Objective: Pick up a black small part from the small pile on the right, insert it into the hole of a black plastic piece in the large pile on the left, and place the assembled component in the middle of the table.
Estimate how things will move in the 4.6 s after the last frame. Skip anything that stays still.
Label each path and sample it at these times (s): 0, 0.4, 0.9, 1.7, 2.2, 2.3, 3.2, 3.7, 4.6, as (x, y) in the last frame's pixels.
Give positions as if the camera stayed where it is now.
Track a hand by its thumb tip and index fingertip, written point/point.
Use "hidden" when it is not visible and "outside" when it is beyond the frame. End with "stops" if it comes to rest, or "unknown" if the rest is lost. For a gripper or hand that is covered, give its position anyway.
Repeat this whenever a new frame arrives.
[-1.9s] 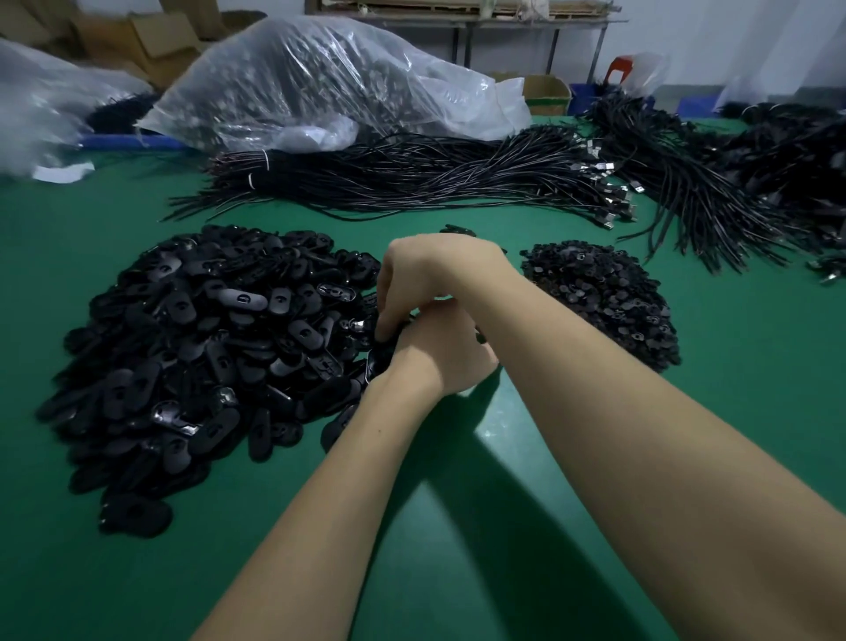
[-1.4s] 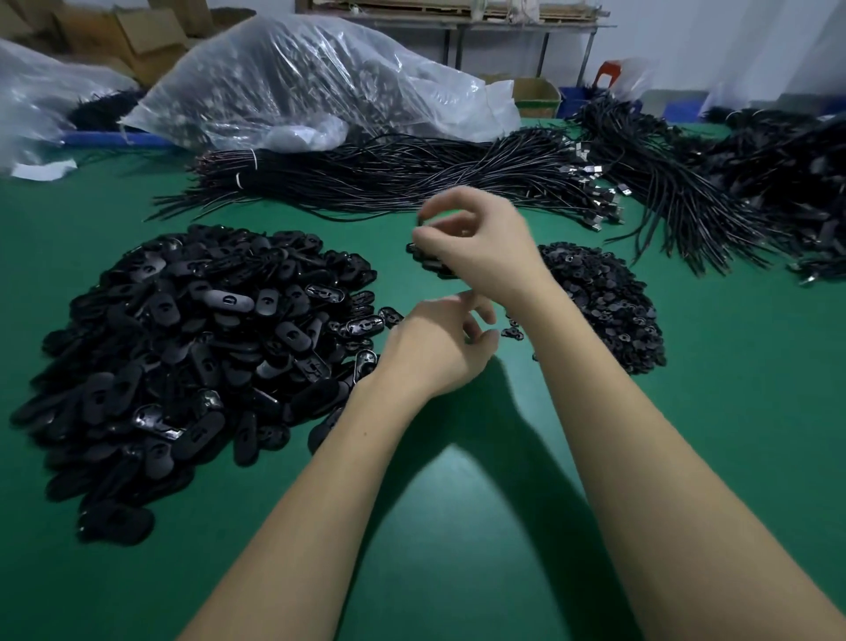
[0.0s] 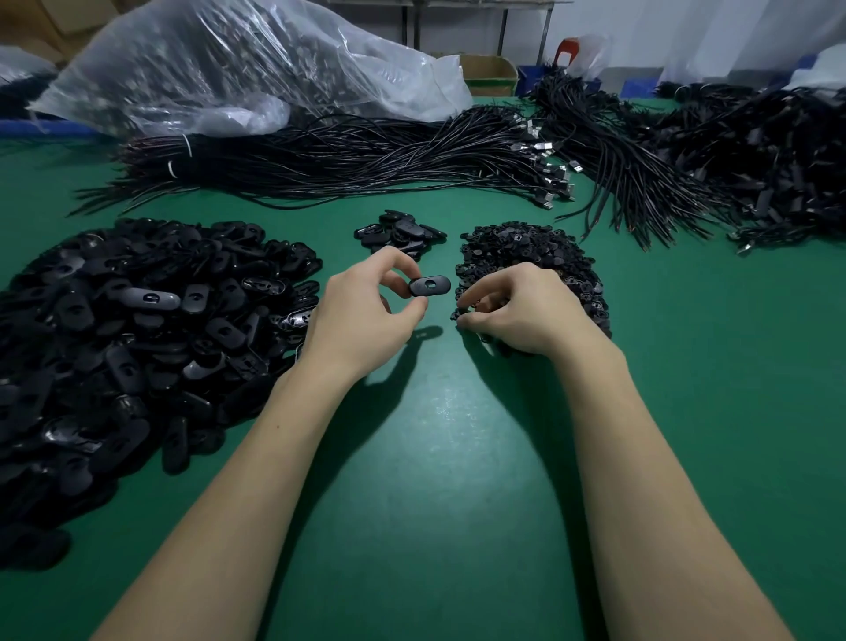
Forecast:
tiny black button insert: (459, 313) (459, 271) (439, 278) hidden hidden hidden hidden hidden hidden
right hand: (456, 315)/(459, 310) (461, 270)/(463, 269) (443, 271)/(442, 272) (435, 282)/(435, 282) (437, 279)/(445, 278) (435, 282)/(441, 276) (438, 283)/(439, 284) (431, 286)/(438, 288) (431, 297)/(442, 301)

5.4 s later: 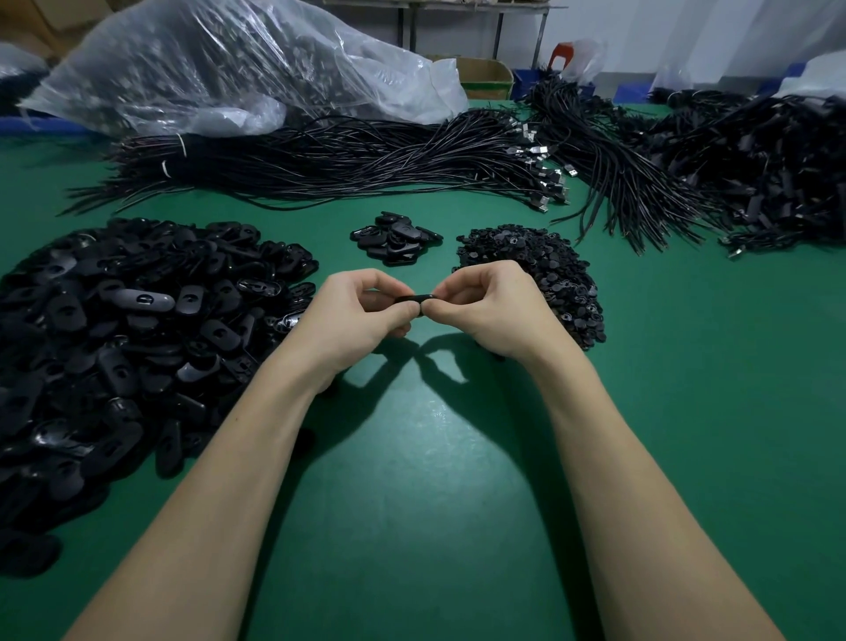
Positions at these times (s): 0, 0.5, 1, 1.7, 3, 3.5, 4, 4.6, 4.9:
black oval plastic shell: (415, 300) (416, 302) (417, 301) (427, 283) (419, 260) stops
black oval plastic shell: hidden hidden hidden hidden hidden hidden (313, 256) (430, 291) (421, 292)
left hand: (416, 304)/(410, 300) (420, 305)/(413, 301) (418, 307)/(414, 301) (414, 286)/(398, 285) unknown
right hand: (422, 302)/(434, 306) (424, 306)/(435, 309) (424, 304)/(433, 306) (440, 279)/(442, 274) (307, 321)/(296, 296) (267, 295)/(284, 270) (306, 263)/(311, 254) (443, 289)/(441, 282) (462, 307)/(463, 301)

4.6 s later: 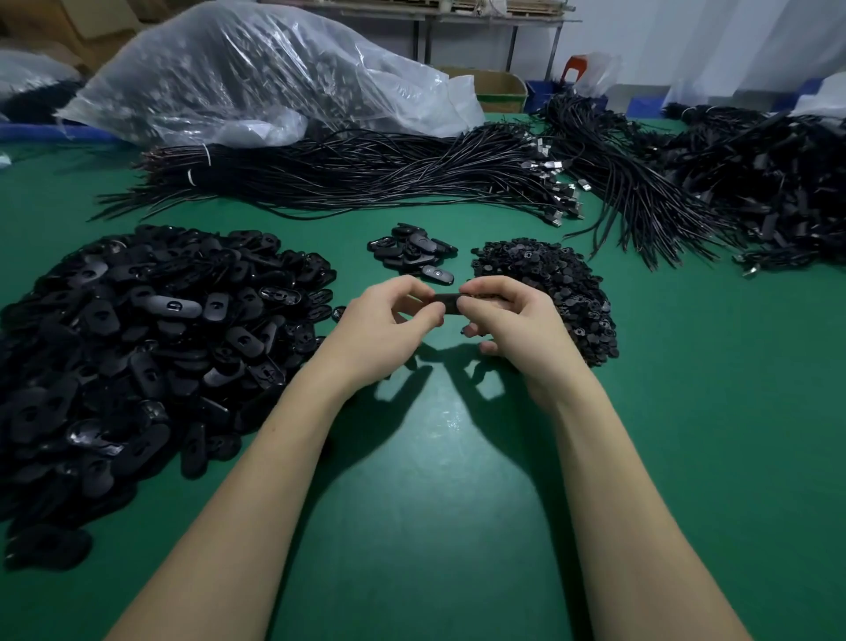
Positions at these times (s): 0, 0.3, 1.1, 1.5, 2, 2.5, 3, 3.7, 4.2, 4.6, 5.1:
black oval plastic shell: (447, 304) (438, 304) (451, 300) (436, 329) (445, 302) (444, 302) (442, 308) (439, 302) (436, 300) (433, 303) (435, 313)
tiny black button insert: hidden hidden hidden hidden (467, 284) (452, 299) hidden hidden hidden hidden hidden
left hand: (442, 300)/(442, 303) (426, 295)/(429, 300) (455, 312)/(438, 310) (430, 304)/(440, 308) (428, 306)/(431, 298) (432, 306)/(436, 298) (431, 311)/(437, 304) (435, 313)/(440, 305) (438, 308)/(438, 305) (437, 310)/(436, 307) (437, 319)/(437, 318)
right hand: (459, 302)/(458, 295) (477, 319)/(478, 313) (456, 293)/(451, 295) (437, 320)/(430, 319) (469, 287)/(470, 286) (453, 299)/(454, 298) (446, 305)/(452, 302) (448, 303)/(454, 303) (443, 305)/(450, 306) (440, 307)/(448, 311) (442, 320)/(457, 325)

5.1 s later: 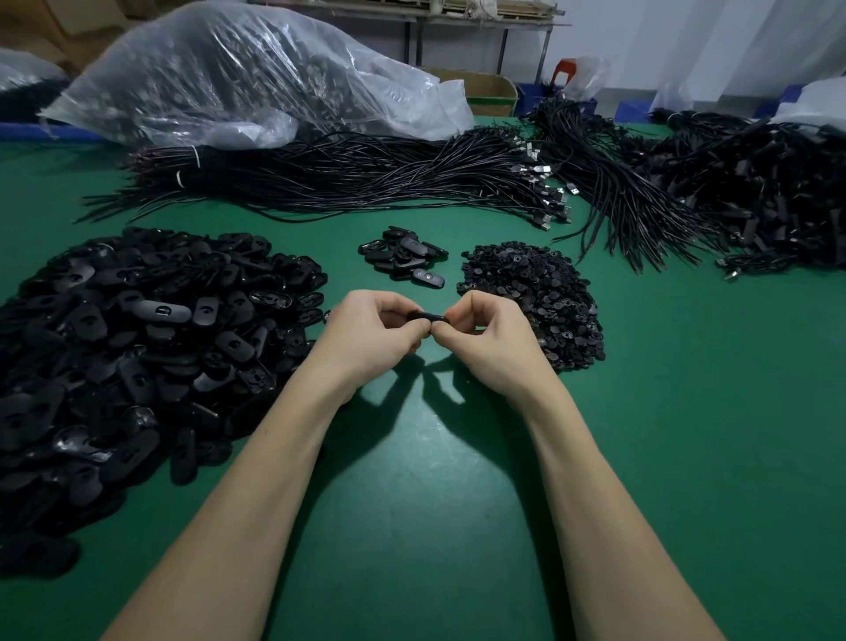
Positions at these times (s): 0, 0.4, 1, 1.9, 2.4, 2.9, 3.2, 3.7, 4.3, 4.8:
black oval plastic shell: (426, 317) (426, 311) (416, 267) (417, 249) stops
black oval plastic shell: hidden hidden hidden (328, 317) (328, 317) (328, 317) (328, 317) (328, 317) (333, 252) (433, 304)
left hand: (427, 322)/(428, 322) (421, 307)/(418, 301) (417, 316)/(412, 318) (421, 322)/(416, 324) (419, 322)/(417, 324) (419, 321)/(416, 324) (420, 323)/(417, 326) (420, 330)/(414, 331) (421, 329)/(417, 330) (428, 308)/(428, 291)
right hand: (433, 324)/(447, 329) (432, 322)/(433, 298) (424, 272)/(424, 256) (448, 278)/(460, 266) (491, 280)/(495, 284) (458, 256)/(460, 257) (489, 272)/(494, 275) (327, 300)/(338, 297) (331, 235)/(337, 237) (444, 302)/(443, 296)

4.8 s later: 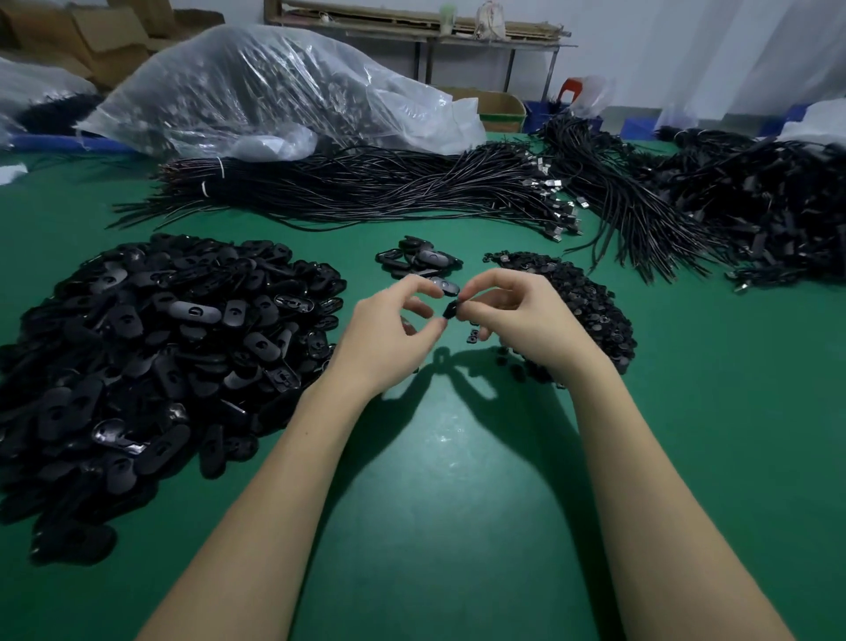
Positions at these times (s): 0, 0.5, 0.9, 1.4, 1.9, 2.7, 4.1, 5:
black oval plastic shell: (452, 309) (419, 298) (422, 297) (428, 307) (446, 305) (460, 319) (452, 297) (456, 305)
tiny black button insert: hidden hidden hidden hidden (477, 299) (474, 299) (460, 296) hidden
left hand: (447, 314)/(447, 297) (414, 296)/(413, 289) (417, 292)/(415, 290) (429, 305)/(426, 306) (442, 302)/(442, 297) (437, 314)/(449, 298) (450, 298)/(448, 295) (446, 307)/(453, 297)
right hand: (462, 308)/(461, 302) (423, 358)/(414, 357) (418, 342)/(419, 335) (502, 333)/(489, 325) (480, 301)/(473, 296) (472, 302)/(471, 289) (462, 298)/(465, 298) (465, 306)/(467, 302)

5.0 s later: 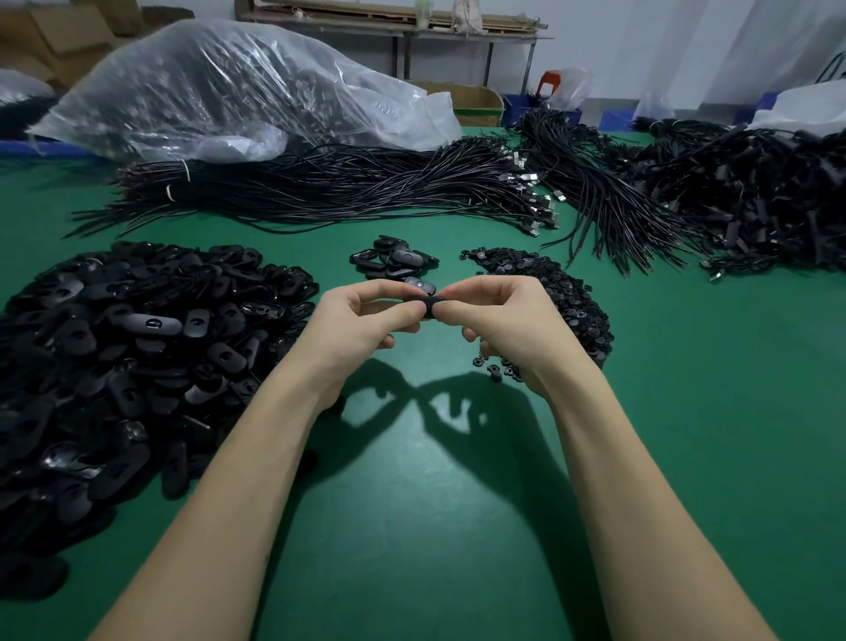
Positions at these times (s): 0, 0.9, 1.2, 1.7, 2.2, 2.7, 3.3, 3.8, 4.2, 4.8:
black oval plastic shell: (428, 307) (421, 315) (424, 319) (402, 231) (407, 235) stops
black oval plastic shell: hidden hidden hidden hidden hidden (304, 312) (434, 298) (419, 319) (410, 322) (420, 321)
tiny black button insert: hidden hidden hidden hidden hidden hidden hidden hidden (499, 320) (445, 310)
left hand: (418, 309)/(425, 298) (422, 321)/(426, 315) (414, 310)/(416, 302) (415, 317)/(408, 319) (420, 329)/(411, 332) (393, 338)/(388, 321) (414, 322)/(400, 297) (417, 326)/(416, 306) (410, 330)/(408, 313) (426, 331)/(412, 312)
right hand: (437, 307)/(439, 302) (430, 326)/(439, 326) (427, 321)/(432, 319) (407, 226)/(405, 221) (383, 238)/(375, 242) (308, 310)/(297, 304) (445, 286)/(435, 294) (474, 302)/(470, 303) (509, 319)/(495, 312) (444, 312)/(445, 307)

